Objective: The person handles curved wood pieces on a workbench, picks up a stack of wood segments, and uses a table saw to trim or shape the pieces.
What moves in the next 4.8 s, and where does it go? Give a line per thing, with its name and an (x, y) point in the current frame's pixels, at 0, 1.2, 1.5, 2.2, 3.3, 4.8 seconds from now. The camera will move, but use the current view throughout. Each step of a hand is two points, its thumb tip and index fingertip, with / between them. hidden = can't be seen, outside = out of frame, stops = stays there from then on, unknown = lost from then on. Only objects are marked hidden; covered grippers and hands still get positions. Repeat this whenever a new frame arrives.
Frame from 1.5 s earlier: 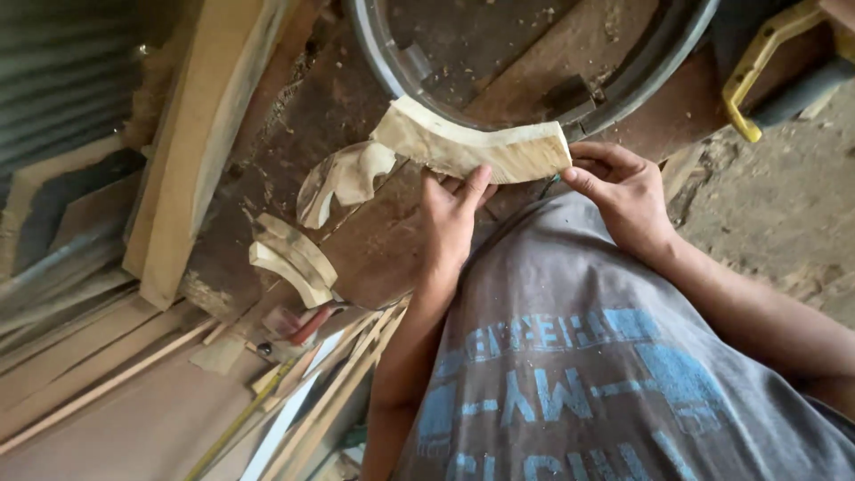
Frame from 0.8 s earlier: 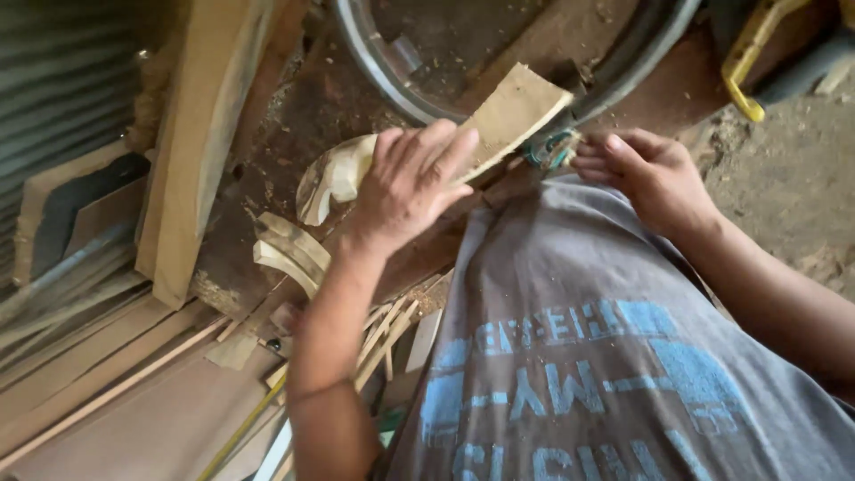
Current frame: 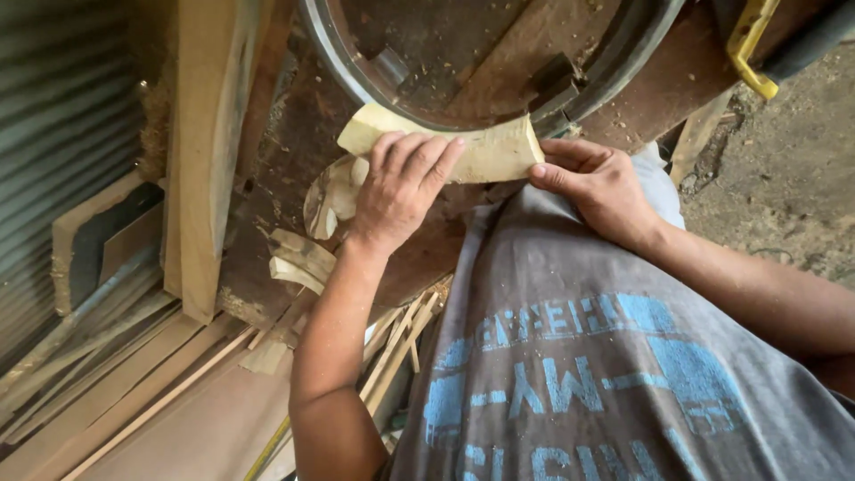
pale curved wood segment: (448, 150) (454, 145) (472, 217) (416, 222) stops
thick curved wood block with dark streak: (323, 198) (323, 198) (323, 198) (302, 191) (450, 136) (441, 132)
left hand: (439, 171)/(458, 136) (375, 151)/(353, 121) (415, 241)/(406, 225) (314, 210)/(287, 191) (380, 140)/(365, 110) (362, 144)/(360, 128)
right hand: (540, 171)/(536, 149) (547, 168)/(542, 156) (534, 203)/(536, 173) (479, 268)/(487, 241) (514, 157)/(507, 140) (512, 154)/(515, 126)

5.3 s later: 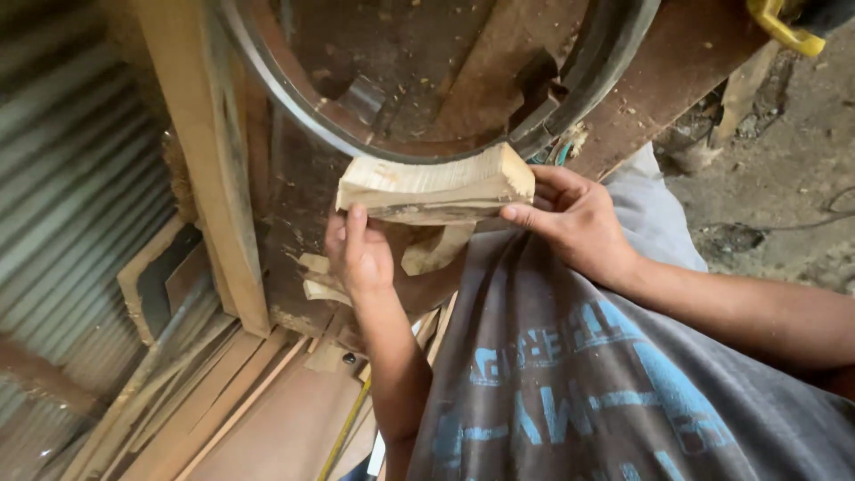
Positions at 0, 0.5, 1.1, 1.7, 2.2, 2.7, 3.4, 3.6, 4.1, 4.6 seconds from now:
thick curved wood block with dark streak: (434, 191) (427, 189) (418, 196) (420, 182) (424, 180) (436, 172) (452, 169) (452, 177) (453, 187) (443, 234)
left hand: (357, 211)/(348, 188) (360, 214)/(347, 182) (361, 222)/(349, 193) (356, 208)/(345, 177) (365, 204)/(357, 174) (368, 207)/(365, 172) (390, 208)/(393, 175) (390, 211)/(387, 178) (389, 217)/(388, 195) (395, 265)/(390, 232)
right hand: (511, 210)/(507, 172) (513, 211)/(511, 178) (512, 215)/(510, 180) (515, 199)/(517, 170) (526, 194)/(525, 172) (555, 191)/(554, 182) (567, 179)/(568, 178) (563, 197)/(567, 176) (540, 213)/(549, 187) (525, 247)/(524, 207)

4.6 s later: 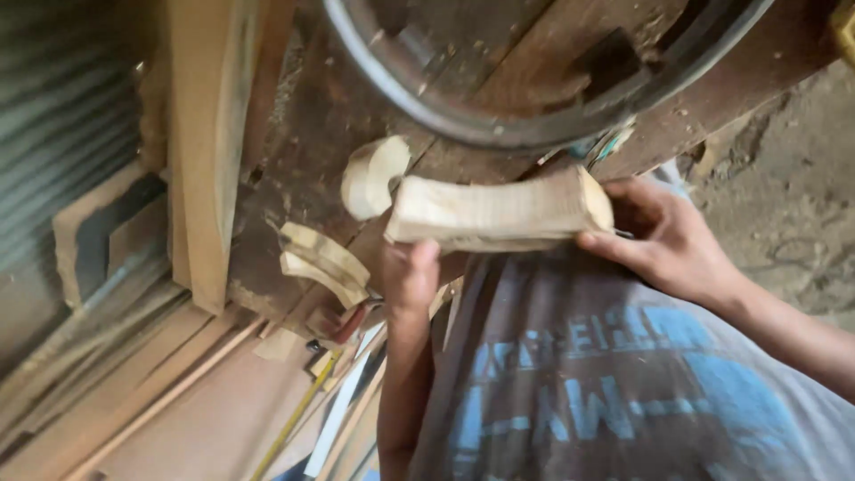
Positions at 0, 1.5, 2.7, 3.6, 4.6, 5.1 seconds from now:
thick curved wood block with dark streak: (498, 214) (439, 220) (449, 236) (449, 236) (435, 226) (446, 210)
left hand: (433, 242)/(427, 206) (432, 236)/(409, 227) (522, 278)/(526, 259) (515, 304)/(515, 293) (560, 274)/(559, 261) (477, 334)/(473, 329)
right hand: (588, 239)/(586, 199) (460, 237)/(442, 228) (596, 248)/(601, 234) (688, 257)/(700, 260) (465, 250)/(415, 223) (468, 226)/(423, 213)

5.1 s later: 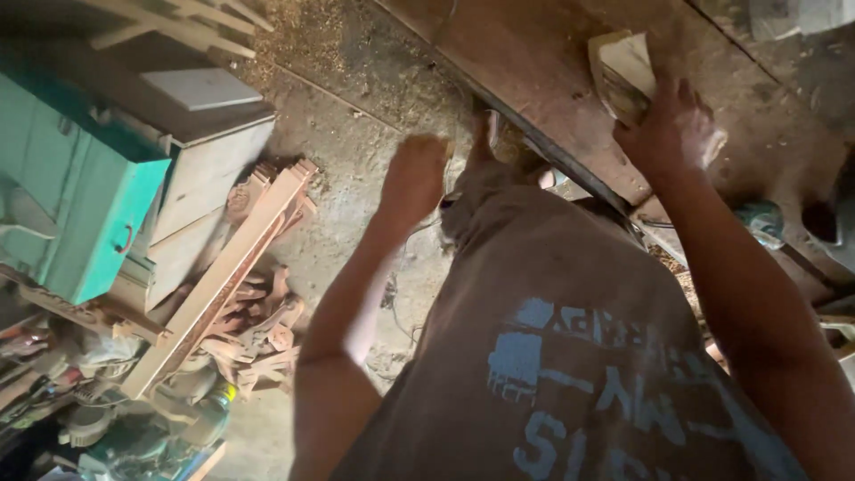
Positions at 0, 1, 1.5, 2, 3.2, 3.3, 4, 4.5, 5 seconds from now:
pale curved wood segment: hidden hidden hidden hidden (670, 108) (643, 104) outside stops
thick curved wood block with dark streak: (644, 94) (640, 110) (643, 103) (650, 124) (657, 284) (664, 273) (714, 308) outside outside
short yellow pencil: hidden (600, 42) (774, 106) hidden (685, 86) hidden hidden hidden hidden
left hand: (448, 169)/(445, 160) (607, 41)/(612, 34) (751, 104)/(768, 100) (705, 142)/(701, 140) (637, 132)/(676, 95) (627, 119)/(661, 98) outside outside outside
right hand: (625, 127)/(660, 65) (608, 133)/(647, 92) (632, 101)/(650, 78) (607, 96)/(629, 63) (632, 299)/(670, 302) (632, 296)/(665, 313) (709, 295)/(726, 297) outside outside

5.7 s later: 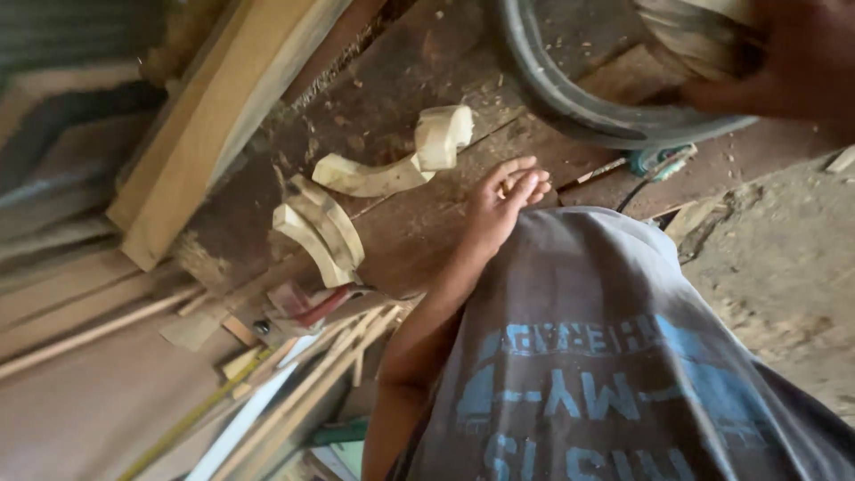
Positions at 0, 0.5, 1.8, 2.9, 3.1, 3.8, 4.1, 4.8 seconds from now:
thick curved wood block with dark streak: (708, 33) (588, 99) (582, 102) (570, 113) (591, 147) (607, 95) (601, 102) (590, 115)
short yellow pencil: (504, 191) (487, 207) (482, 111) (463, 102) (482, 99) (566, 84) (572, 83) (481, 87)
left hand: (531, 179)/(533, 162) (510, 197)/(516, 185) (522, 103)/(505, 69) (484, 94)/(468, 72) (512, 142)/(485, 98) (562, 104)/(598, 72) (570, 98)/(609, 66) (514, 88)/(488, 42)
right hand: (691, 80)/(721, 27) (594, 155)/(608, 75) (572, 151)/(588, 64) (567, 113)/(588, 67) (582, 171)/(598, 103) (650, 188)/(641, 161) (667, 161)/(652, 143) (677, 164)/(668, 161)

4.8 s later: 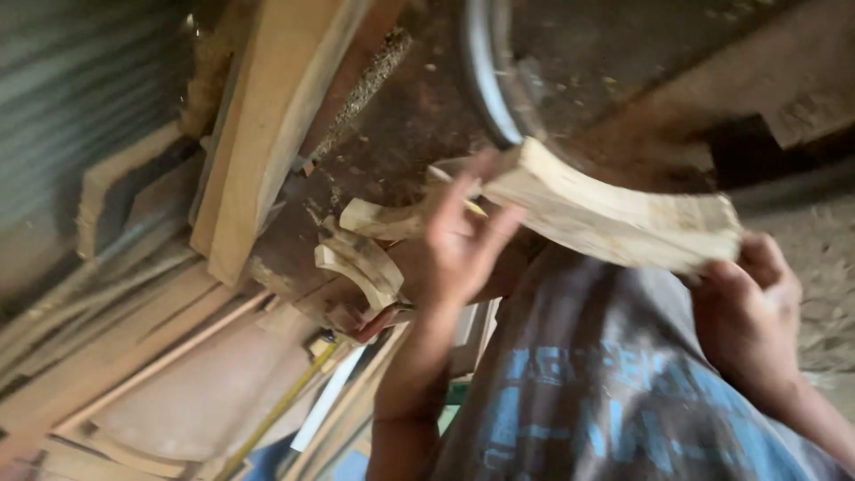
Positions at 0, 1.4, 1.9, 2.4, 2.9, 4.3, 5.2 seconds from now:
thick curved wood block with dark streak: (608, 218) (601, 291) (643, 305) (553, 345) (482, 282) (483, 272) (522, 305)
tan curved wood segment: (367, 258) (367, 258) (356, 214) (528, 221) (535, 191) stops
short yellow pencil: (474, 208) (495, 326) (346, 260) (384, 275) (425, 290) (419, 270) hidden
left hand: (511, 207)/(479, 154) (522, 347)/(520, 310) (378, 251)/(345, 257) (480, 290)/(466, 283) (456, 295)/(430, 283) (449, 288)/(438, 270) (468, 279)/(440, 265)
right hand: (723, 264)/(715, 250) (639, 336)/(631, 265) (700, 339)/(672, 305) (559, 385)/(579, 355) (492, 293)/(473, 276) (471, 290)/(462, 278) (523, 316)/(523, 304)

